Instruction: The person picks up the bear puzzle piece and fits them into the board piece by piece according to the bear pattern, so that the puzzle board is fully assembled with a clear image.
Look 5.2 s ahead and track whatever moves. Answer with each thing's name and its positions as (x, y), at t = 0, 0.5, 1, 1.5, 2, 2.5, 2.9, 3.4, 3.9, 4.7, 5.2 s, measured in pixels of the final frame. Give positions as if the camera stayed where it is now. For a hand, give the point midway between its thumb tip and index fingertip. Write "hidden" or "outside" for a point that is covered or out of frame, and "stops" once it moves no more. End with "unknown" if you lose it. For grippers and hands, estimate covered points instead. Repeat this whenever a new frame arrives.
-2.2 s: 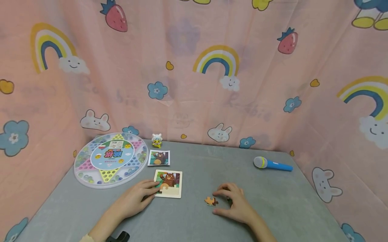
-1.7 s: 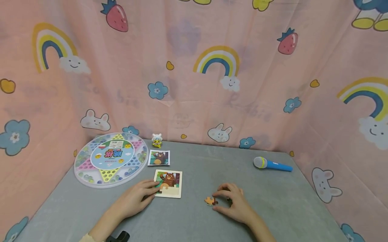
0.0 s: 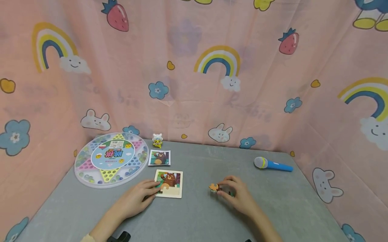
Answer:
orange and brown puzzle piece: (215, 188) (208, 177) (189, 170) (174, 175) (168, 187) (167, 190) stops
right hand: (222, 188) (215, 177) (196, 172) (182, 175) (177, 187) (175, 189) (175, 190) (174, 191) (174, 191) (176, 186) (206, 174)

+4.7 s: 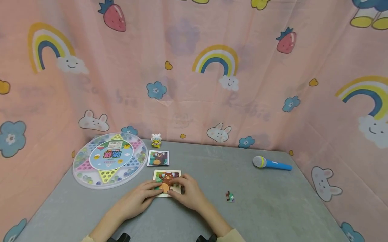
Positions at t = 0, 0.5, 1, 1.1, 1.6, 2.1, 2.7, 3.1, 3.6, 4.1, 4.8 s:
green and brown puzzle piece: (230, 196) (230, 196) (230, 196) (230, 196) (230, 196) (230, 196) (230, 196) (230, 195) (230, 195) (231, 193) (234, 184)
right hand: (175, 186) (204, 174) (233, 177) (236, 179) (236, 188) (234, 195) (234, 195) (234, 195) (235, 195) (236, 192) (240, 185)

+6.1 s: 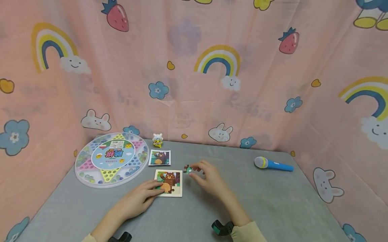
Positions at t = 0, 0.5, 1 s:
green and brown puzzle piece: (188, 169) (178, 187) (177, 191)
right hand: (195, 171) (185, 186) (183, 191)

